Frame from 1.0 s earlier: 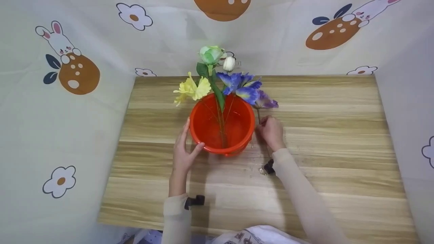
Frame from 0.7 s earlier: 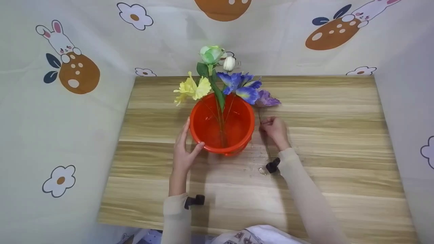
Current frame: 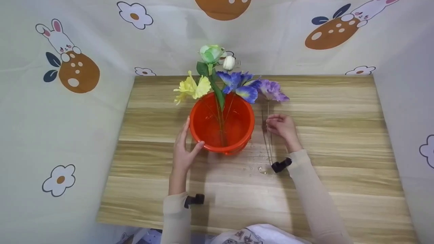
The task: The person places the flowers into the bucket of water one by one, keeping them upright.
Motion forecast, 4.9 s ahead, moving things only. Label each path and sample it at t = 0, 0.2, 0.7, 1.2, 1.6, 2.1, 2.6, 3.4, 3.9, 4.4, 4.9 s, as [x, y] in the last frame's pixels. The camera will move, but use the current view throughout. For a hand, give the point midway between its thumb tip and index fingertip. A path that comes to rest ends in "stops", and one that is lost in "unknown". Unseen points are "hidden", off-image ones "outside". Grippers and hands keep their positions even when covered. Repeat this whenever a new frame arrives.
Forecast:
purple artificial iris flower: [271, 91] [276, 89] [287, 81] [297, 75] [300, 68] [300, 57] [291, 52] [250, 74] [250, 75] [248, 91] [248, 93]
right hand: [265, 122] [269, 119] [277, 113] [283, 108] [285, 103] [280, 94] [271, 89] [244, 99] [241, 103] [242, 105] [244, 109]

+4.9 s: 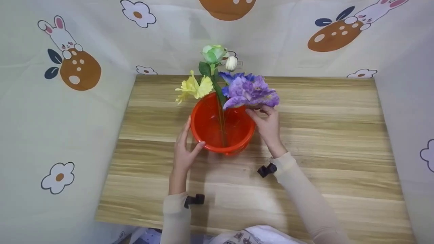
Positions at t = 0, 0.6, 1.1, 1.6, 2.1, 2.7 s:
purple artificial iris flower: [250, 94] [252, 107] [256, 111] [256, 111] [253, 104] [253, 105]
right hand: [245, 110] [251, 112] [255, 115] [256, 116] [255, 109] [256, 110]

